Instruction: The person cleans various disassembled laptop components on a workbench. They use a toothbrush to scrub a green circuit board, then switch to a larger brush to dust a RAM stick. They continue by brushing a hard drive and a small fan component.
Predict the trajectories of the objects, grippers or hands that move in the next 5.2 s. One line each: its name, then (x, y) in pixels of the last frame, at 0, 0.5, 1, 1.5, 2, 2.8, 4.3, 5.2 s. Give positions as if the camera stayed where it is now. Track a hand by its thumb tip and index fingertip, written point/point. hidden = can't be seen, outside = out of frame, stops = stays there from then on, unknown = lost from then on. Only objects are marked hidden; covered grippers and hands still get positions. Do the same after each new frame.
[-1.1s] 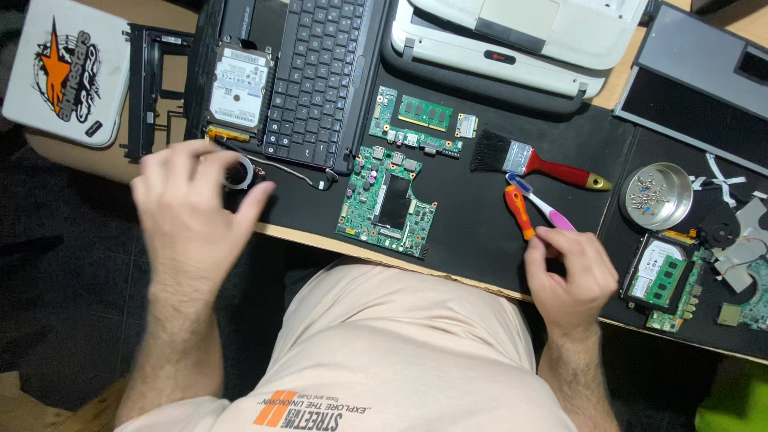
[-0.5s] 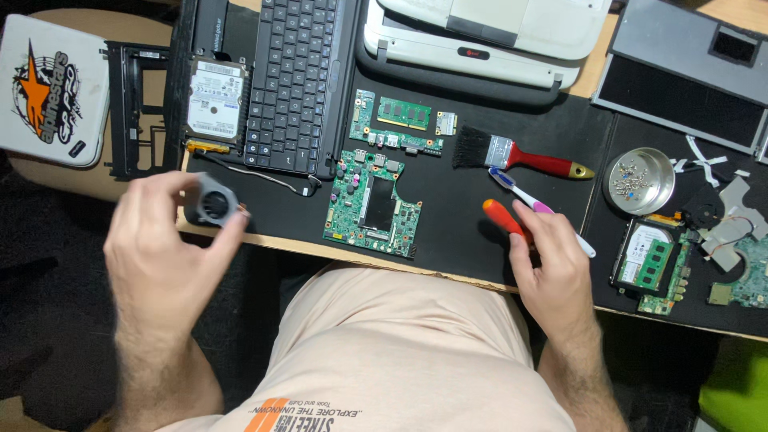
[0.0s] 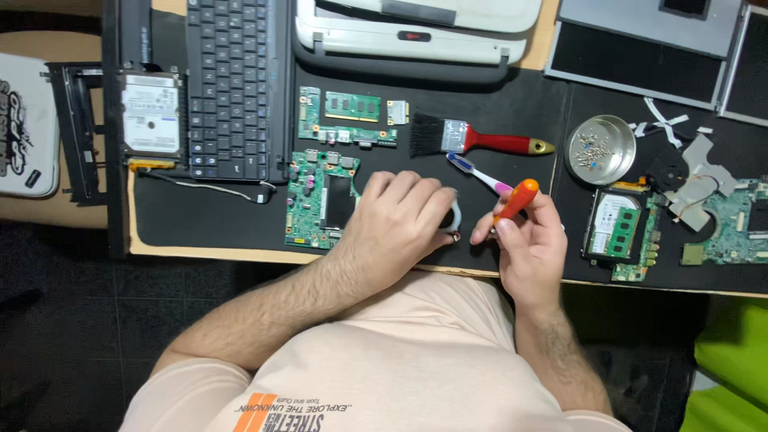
orange-handled screwdriver: (512, 205) (518, 207) (523, 205) (521, 204) (521, 200) (523, 202) (519, 204) (490, 211)
green motherboard with black patch: (326, 200) (326, 200) (326, 200) (326, 200) (344, 198) (361, 216) (257, 130) (257, 130)
left hand: (449, 238)/(451, 193) (443, 240)/(448, 208) (449, 247)/(442, 241) (454, 235)/(458, 224) (367, 252)/(372, 218) (383, 262)/(395, 219) (454, 228)/(452, 223) (437, 222)/(442, 217)
right hand: (505, 219)/(508, 193) (505, 220)/(511, 196) (509, 217)/(517, 194) (507, 219)/(516, 195) (509, 213)/(518, 190) (511, 215)/(521, 191) (498, 213)/(582, 180) (471, 218)/(524, 200)

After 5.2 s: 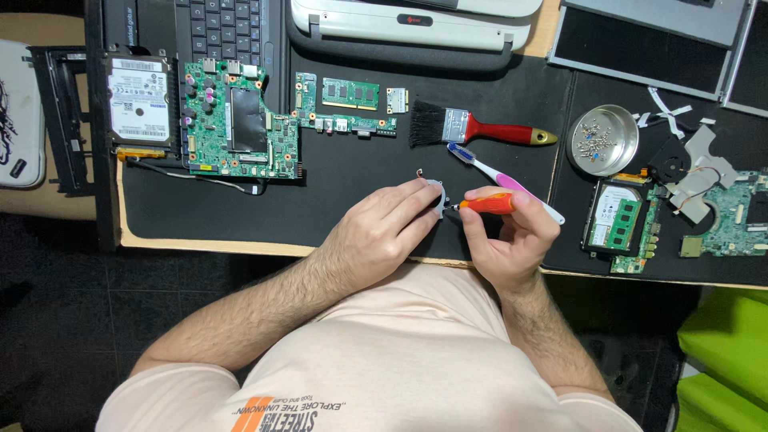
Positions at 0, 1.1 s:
right hand: (465, 210)/(519, 193) (460, 209)/(505, 213)

